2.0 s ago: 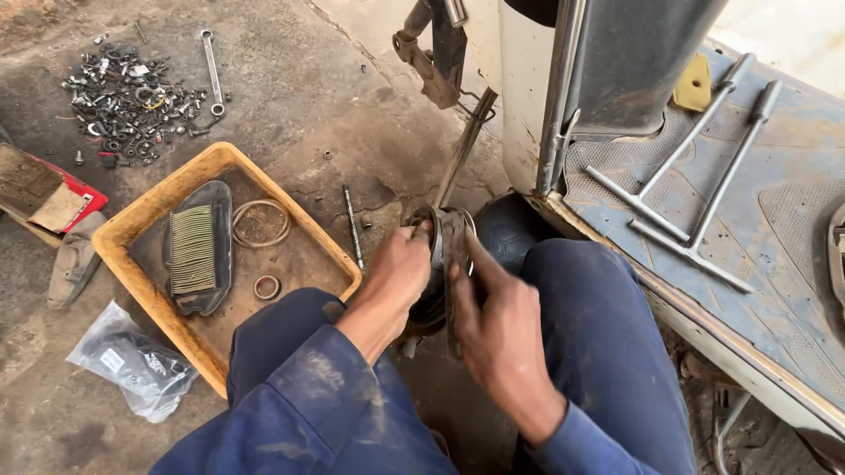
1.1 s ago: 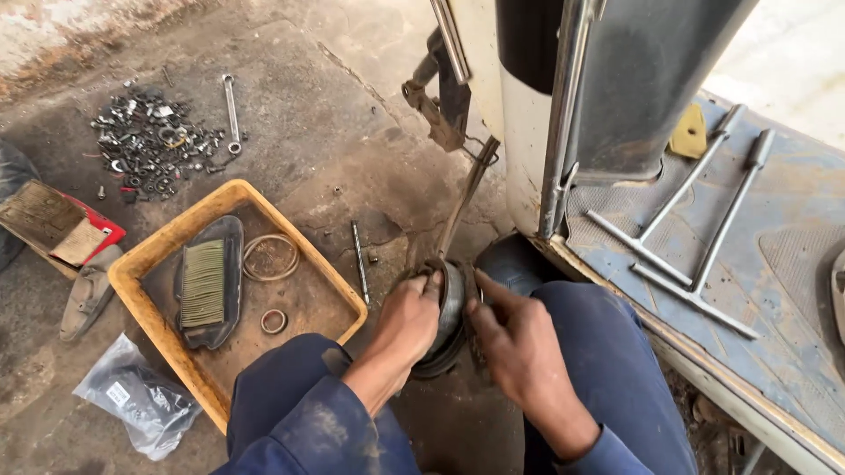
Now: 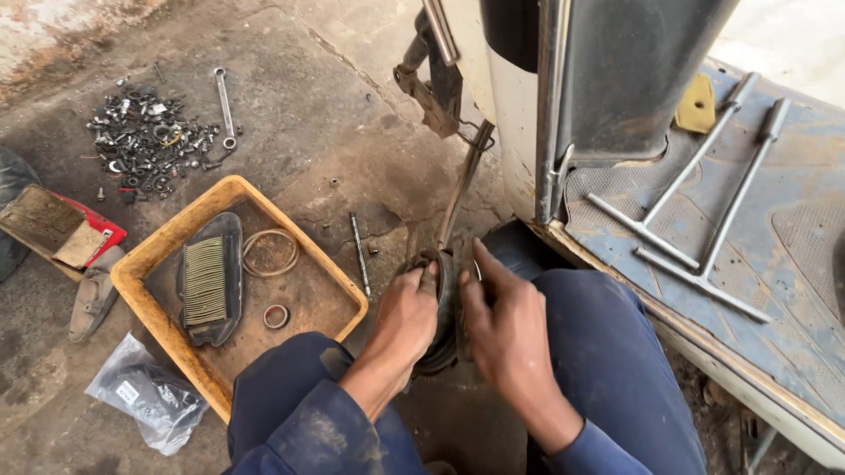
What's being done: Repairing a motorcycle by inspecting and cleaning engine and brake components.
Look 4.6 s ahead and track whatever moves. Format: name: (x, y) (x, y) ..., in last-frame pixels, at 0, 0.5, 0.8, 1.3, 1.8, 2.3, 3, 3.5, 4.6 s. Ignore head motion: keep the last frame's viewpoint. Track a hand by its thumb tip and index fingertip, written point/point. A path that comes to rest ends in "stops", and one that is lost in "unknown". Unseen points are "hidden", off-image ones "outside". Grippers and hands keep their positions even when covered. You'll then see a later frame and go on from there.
drum brake assembly with cables: (437, 311) (438, 316) (433, 310) (433, 316) (433, 316) (425, 315) (477, 312) (422, 303) (416, 306)
flat metal scraper blade: (465, 306) (468, 299) (474, 293) (471, 296) (472, 303) (467, 289) (534, 303) (484, 359) (460, 343)
left hand: (430, 269)/(440, 291) (428, 278)/(439, 294) (426, 278)/(429, 295) (430, 281)/(431, 299) (425, 283)/(424, 295) (415, 276)/(420, 293) (466, 333)/(469, 313) (306, 299)/(365, 300) (424, 331)/(412, 297)
right hand: (464, 285)/(479, 247) (469, 274)/(477, 242) (464, 267)/(465, 249) (459, 269)/(459, 249) (456, 266)/(452, 252) (456, 262)/(458, 254) (484, 313)/(515, 314) (480, 322)/(472, 326) (464, 318)/(483, 279)

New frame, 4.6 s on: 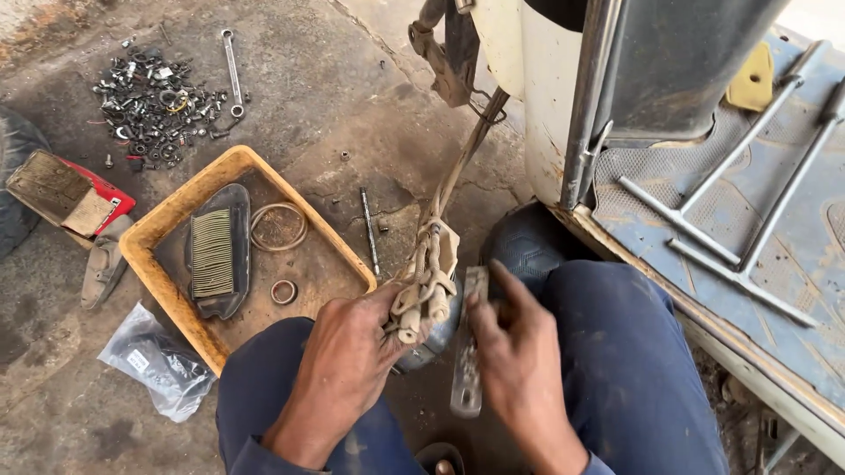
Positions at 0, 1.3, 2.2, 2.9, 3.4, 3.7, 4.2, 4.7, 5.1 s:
drum brake assembly with cables: (422, 301) (409, 284) (407, 281) (409, 283) (406, 276) (421, 273) (429, 272) (432, 270) (423, 272)
flat metal scraper blade: (470, 340) (472, 337) (456, 321) (469, 346) (501, 336) (481, 333) (478, 331) (476, 339) (460, 368)
left hand: (431, 328)/(419, 290) (417, 285)/(400, 278) (409, 281)/(381, 258) (413, 274)/(372, 263) (403, 259)/(385, 264) (435, 268)/(396, 275) (452, 273)/(403, 285) (453, 273)/(402, 280) (450, 265)/(402, 277)
right hand: (474, 314)/(496, 271) (463, 290)/(477, 246) (448, 303)/(456, 281) (457, 317)/(451, 296) (476, 288)/(484, 251) (470, 282)/(484, 247) (472, 278)/(484, 241) (471, 288)/(486, 249) (450, 317)/(466, 275)

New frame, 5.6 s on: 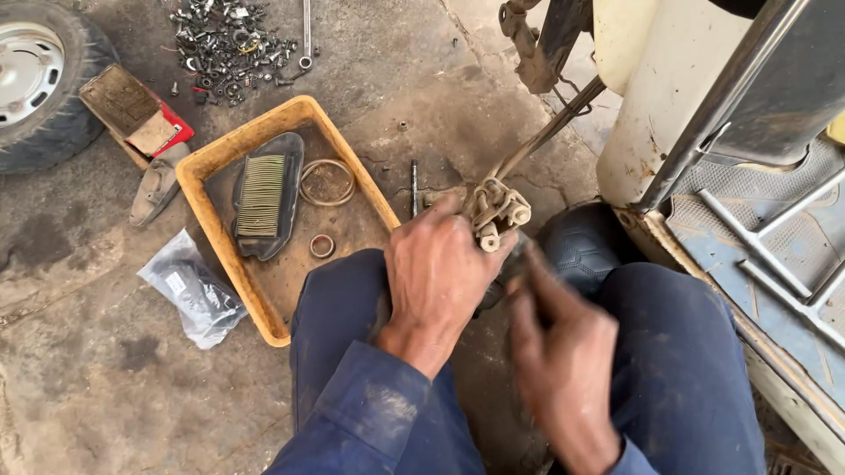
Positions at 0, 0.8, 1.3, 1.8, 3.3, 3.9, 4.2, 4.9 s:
drum brake assembly with cables: (490, 237) (495, 236) (493, 236) (493, 236) (483, 240) (488, 247) (479, 249) (466, 245)
flat metal scraper blade: (516, 323) (532, 318) (531, 329) (526, 330) (528, 327) (544, 295) (549, 309) (519, 303)
left hand: (519, 238)/(465, 239) (516, 237)/(470, 233) (517, 236)/(466, 239) (517, 232)/(467, 238) (497, 238)/(465, 231) (492, 248)/(467, 232) (483, 240)/(458, 231) (469, 239)/(444, 229)
right hand: (522, 284)/(541, 248) (532, 273)/(550, 237) (528, 284)/(551, 242) (525, 284)/(545, 244) (531, 268)/(543, 240) (539, 237)/(535, 223) (537, 240)/(531, 222) (521, 239)/(521, 224)

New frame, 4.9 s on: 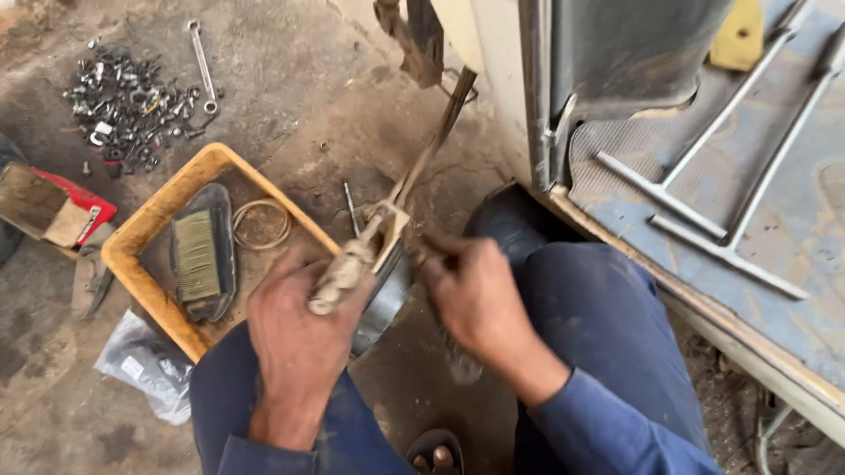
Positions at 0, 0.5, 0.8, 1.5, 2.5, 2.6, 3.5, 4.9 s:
flat metal scraper blade: (442, 321) (454, 308) (445, 332) (441, 343) (436, 331) (434, 350) (431, 343) (428, 362)
left hand: (370, 274)/(346, 270) (340, 244)/(319, 252) (356, 279)/(320, 288) (351, 285)/(318, 289) (358, 272)/(327, 291) (359, 272)/(325, 296) (366, 263)/(334, 278) (368, 261)/(333, 281)
right hand: (424, 258)/(429, 239) (443, 266)/(443, 236) (431, 287)/(428, 262) (432, 284)/(431, 266) (430, 294)/(433, 259) (432, 296)/(436, 260) (428, 295)/(436, 256) (421, 312)/(427, 267)

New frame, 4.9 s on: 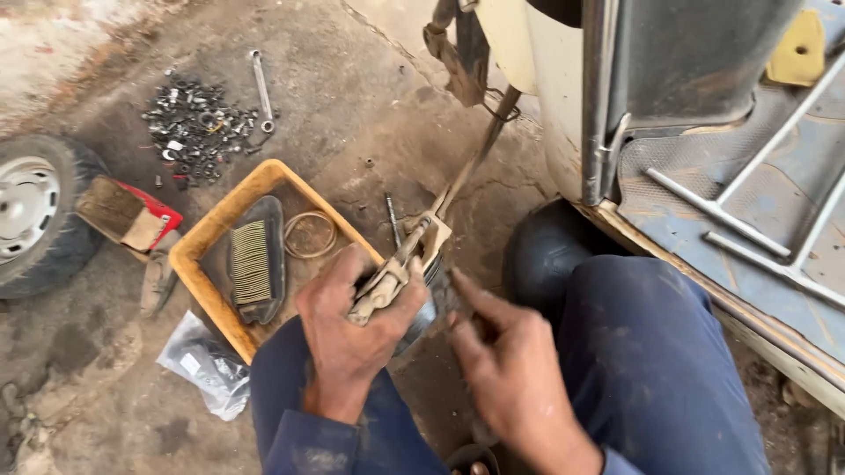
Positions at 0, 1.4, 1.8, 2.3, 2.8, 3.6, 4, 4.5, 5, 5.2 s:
flat metal scraper blade: (467, 369) (477, 339) (462, 343) (482, 338) (491, 328) (471, 362) (458, 344) (452, 348) (430, 376) (447, 381)
left hand: (410, 265)/(376, 285) (414, 278)/(385, 281) (412, 277)/(387, 280) (417, 282)/(390, 288) (423, 267)/(389, 283) (424, 264)/(392, 281) (431, 261)/(400, 262) (434, 259)/(400, 270) (435, 251)/(394, 261) (423, 245)/(388, 260)
right hand: (460, 318)/(466, 273) (473, 308)/(478, 267) (460, 314)/(465, 274) (476, 306)/(482, 262) (480, 289)/(482, 252) (461, 314)/(472, 267) (458, 334)/(467, 280) (451, 346)/(459, 284) (436, 366)/(437, 308) (445, 361)/(453, 304)

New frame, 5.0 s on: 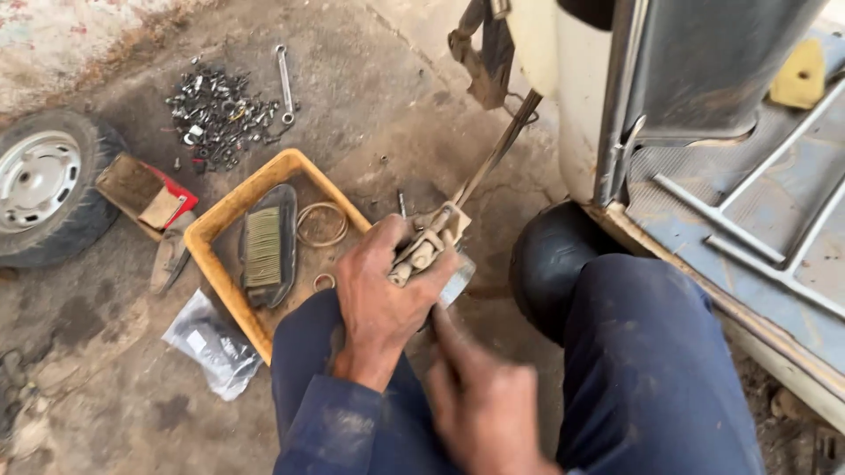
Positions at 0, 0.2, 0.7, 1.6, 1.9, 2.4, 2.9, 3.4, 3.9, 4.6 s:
flat metal scraper blade: (442, 356) (458, 362) (494, 336) (488, 347) (487, 341) (508, 321) (501, 327) (503, 326) (504, 329) (497, 323)
left hand: (454, 239)/(415, 247) (444, 233)/(409, 245) (451, 240)/(414, 250) (455, 243)/(419, 245) (451, 244)/(414, 249) (446, 251)/(409, 264) (440, 257)/(407, 261) (443, 259)/(412, 262) (449, 264)/(413, 269) (443, 260)/(412, 270)
right hand: (448, 348)/(452, 293) (456, 344)/(467, 290) (490, 296)/(500, 255) (486, 300)/(496, 254) (485, 300)/(496, 259) (499, 276)/(495, 254) (487, 274)/(482, 255) (486, 272)/(477, 256) (490, 269)/(487, 256) (482, 267)/(479, 254)

